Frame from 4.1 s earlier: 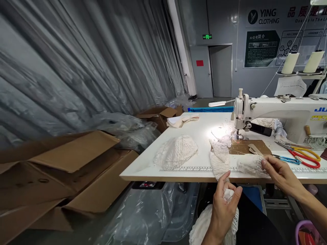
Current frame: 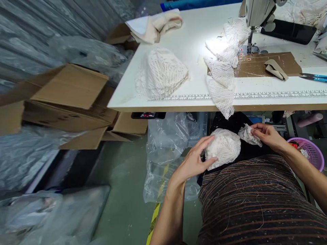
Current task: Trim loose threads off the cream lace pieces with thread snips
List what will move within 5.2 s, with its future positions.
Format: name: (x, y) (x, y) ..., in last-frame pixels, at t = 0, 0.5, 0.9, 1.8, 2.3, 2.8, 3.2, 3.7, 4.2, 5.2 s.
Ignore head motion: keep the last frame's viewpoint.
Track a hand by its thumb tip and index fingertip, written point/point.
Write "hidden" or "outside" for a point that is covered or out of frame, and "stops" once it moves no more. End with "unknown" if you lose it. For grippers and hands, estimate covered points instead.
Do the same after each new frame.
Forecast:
cream lace piece: (250, 135) (250, 156) (254, 182) (248, 191) (237, 179) (232, 161) (227, 159) (225, 153) (225, 152) (223, 149)
cream lace piece: (223, 147) (221, 148) (221, 149) (224, 147) (222, 148) (225, 154) (225, 157) (224, 153) (224, 152) (223, 151)
left hand: (216, 157)/(217, 138) (213, 162)/(210, 159) (218, 169)/(215, 173) (221, 141)/(223, 139) (228, 152)/(232, 152) (229, 151)/(228, 152) (227, 152)/(224, 153) (224, 148)/(215, 146) (221, 144)/(210, 133) (228, 106)/(225, 117)
right hand: (248, 131)/(248, 132) (245, 155)/(244, 158) (256, 189)/(252, 193) (252, 200)/(240, 203) (230, 172)/(225, 177) (227, 152)/(235, 151) (231, 154)/(234, 157) (230, 151)/(234, 153) (231, 145)/(227, 136) (291, 88)/(280, 81)

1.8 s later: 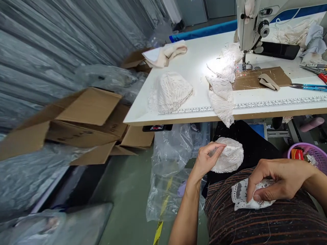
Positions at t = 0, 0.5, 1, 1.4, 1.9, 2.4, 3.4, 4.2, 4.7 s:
blue thread snips: (310, 87) (310, 87) (310, 87) (310, 87) (310, 87) (310, 87) (310, 87) (277, 112) (246, 162)
cream lace piece: (251, 194) (240, 182) (235, 165) (230, 164) (228, 159) (228, 158) (226, 155) hidden hidden
cream lace piece: (227, 154) (225, 154) (228, 159) (228, 162) (227, 158) (227, 157) (226, 156) hidden hidden
cream lace piece: (222, 108) (222, 108) (222, 108) (222, 108) (222, 108) (222, 108) (220, 106) (232, 145) (226, 157)
cream lace piece: (221, 88) (221, 88) (221, 88) (221, 88) (221, 88) (221, 88) (221, 88) (220, 104) (220, 128)
cream lace piece: (221, 69) (221, 69) (221, 69) (221, 69) (221, 69) (221, 69) (221, 69) (221, 69) (221, 99)
cream lace piece: (232, 53) (232, 53) (232, 53) (232, 53) (232, 53) (232, 53) (232, 53) (232, 53) (227, 68)
tan curved fabric piece: hidden hidden hidden hidden hidden hidden hidden (231, 16) (220, 13)
left hand: (224, 148)/(226, 146) (231, 157)/(235, 158) (231, 156)/(231, 157) (230, 158)/(227, 158) (227, 154)/(219, 153) (224, 151)/(214, 141) (228, 115)/(227, 126) (233, 154)/(246, 163) (204, 144)/(207, 136)
right hand: (255, 202)/(245, 207) (233, 175)/(229, 180) (230, 156)/(237, 157) (233, 159)/(237, 162) (232, 156)/(236, 158) (234, 151)/(230, 143) (280, 97)/(271, 91) (270, 113)/(269, 118) (235, 175)/(233, 163)

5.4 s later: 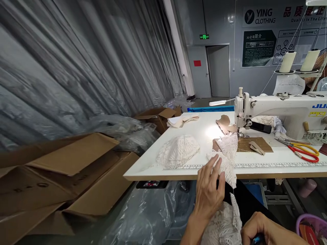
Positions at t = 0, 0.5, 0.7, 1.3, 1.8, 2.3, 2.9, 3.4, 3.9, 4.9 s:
blue thread snips: (256, 240) (260, 225) (262, 225) (262, 224) (261, 220) (277, 169) (268, 185) (261, 193) (251, 206) (239, 201)
cream lace piece: (231, 228) (239, 229) (240, 229) (243, 234) (247, 232) (266, 191) (263, 204) (253, 212) (233, 224) (230, 221)
cream lace piece: (226, 170) (226, 179) (224, 188) (227, 190) (222, 191) (231, 184) (235, 181) (234, 183) (231, 187) (229, 187)
cream lace piece: (225, 152) (223, 157) (217, 164) (223, 161) stops
cream lace piece: (229, 142) (229, 142) (229, 142) (230, 149) (230, 151) (232, 144) (239, 140) (236, 141) stops
tan curved fabric piece: (226, 125) (226, 125) (226, 125) (226, 125) (226, 125) (222, 125) (222, 124) (219, 124) stops
left hand: (220, 172)/(223, 157) (228, 165)/(220, 169) (218, 162)/(209, 168) (220, 148)/(227, 146) (228, 145)/(225, 149) (224, 140)/(225, 139) (226, 151)/(240, 148) (239, 192)/(239, 190) (241, 209)/(239, 212) (233, 207)/(234, 212)
right hand: outside (251, 239)/(255, 233) (250, 236)/(255, 233) (251, 236)/(251, 232) (252, 230)/(253, 229) (271, 170)/(277, 182) (256, 196)/(262, 198) (249, 204)/(254, 210) (243, 207)/(245, 222) (231, 201)/(236, 215)

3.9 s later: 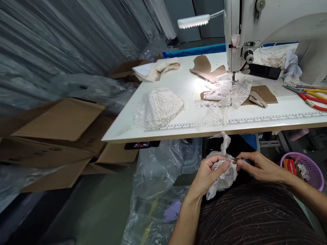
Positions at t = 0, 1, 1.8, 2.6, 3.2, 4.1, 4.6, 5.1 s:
blue thread snips: (242, 161) (231, 155) (235, 143) (239, 154) (228, 148) (247, 146) (232, 155) (235, 163)
cream lace piece: (223, 175) (220, 172) (219, 170) (220, 171) (217, 172) (220, 172) (218, 170) (217, 174)
cream lace piece: (224, 142) (221, 143) (222, 144) (222, 167) (221, 169) (243, 164) (233, 186) (229, 181)
left hand: (232, 163)/(231, 163) (223, 162)/(225, 164) (223, 155)/(223, 151) (227, 151)/(226, 155) (220, 153)/(223, 154) (220, 173)/(220, 161) (237, 179)/(233, 180) (226, 177)/(226, 180)
right hand: (234, 162)/(235, 171) (222, 155)/(227, 165) (220, 148)/(227, 143) (227, 157)/(231, 162) (222, 143)/(225, 155) (239, 153)/(245, 156) (222, 160)/(226, 162) (223, 172)/(226, 175)

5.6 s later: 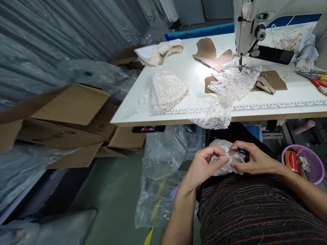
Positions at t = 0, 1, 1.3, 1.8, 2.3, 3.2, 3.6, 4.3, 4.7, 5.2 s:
blue thread snips: (239, 151) (243, 152) (245, 149) (245, 146) (242, 152) (249, 133) (248, 141) (249, 101) (294, 75) (253, 83)
cream lace piece: (227, 162) (224, 159) (225, 157) (226, 158) (223, 167) (220, 165) (220, 165) (220, 165) hidden hidden
cream lace piece: (212, 113) (212, 113) (212, 113) (212, 113) (212, 113) (223, 140) (236, 147) (210, 132) (234, 140) (221, 130)
cream lace piece: (236, 80) (236, 80) (236, 80) (236, 80) (236, 80) (232, 89) (232, 99) (226, 100) (238, 89) (224, 97)
tan curved fabric piece: (212, 55) (212, 55) (212, 55) (212, 55) (212, 55) (206, 56) (199, 59) (196, 55) (196, 61) (204, 77)
left hand: (230, 157)/(225, 160) (225, 155)/(217, 145) (221, 153)/(214, 143) (219, 152)/(212, 140) (218, 152)/(214, 140) (212, 135)/(209, 141) unknown
right hand: (230, 163)/(230, 158) (231, 158)/(233, 155) (233, 155)/(235, 154) (237, 151)/(232, 148) (232, 160)/(234, 159) (238, 134)/(241, 138) (240, 146)/(243, 149) (244, 103)/(245, 104) (282, 44)/(277, 60) (238, 78)/(240, 86)

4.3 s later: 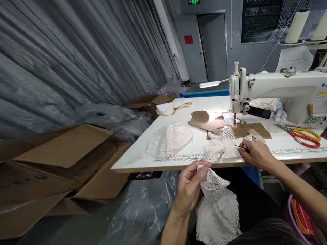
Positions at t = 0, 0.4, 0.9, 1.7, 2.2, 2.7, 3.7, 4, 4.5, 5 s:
blue thread snips: (244, 148) (268, 141) (245, 138) (241, 179) (235, 173) (229, 172) (226, 174) (238, 187) (234, 206) (238, 207)
cream lace piece: (212, 181) (234, 189) (221, 177) (221, 180) (221, 180) (216, 184) (216, 190) (226, 212) (224, 223) (224, 224)
cream lace piece: (225, 145) (234, 144) (223, 146) (228, 149) stops
left hand: (208, 168)/(211, 168) (232, 176)/(236, 176) (222, 179)/(229, 175) (226, 183)/(230, 185) (225, 185)/(230, 186) (219, 194)/(226, 195) (220, 198)/(226, 200) (226, 203)/(227, 205) (230, 216)/(229, 203) (232, 217)/(231, 209)
right hand: (240, 149)/(241, 150) (257, 126)/(257, 131) (234, 134)/(235, 139) (233, 178)/(236, 182) (232, 169)/(238, 181) (225, 170)/(230, 182) (226, 171)/(227, 185) (240, 182)/(237, 199) (234, 199)/(238, 222) (231, 203)/(234, 220)

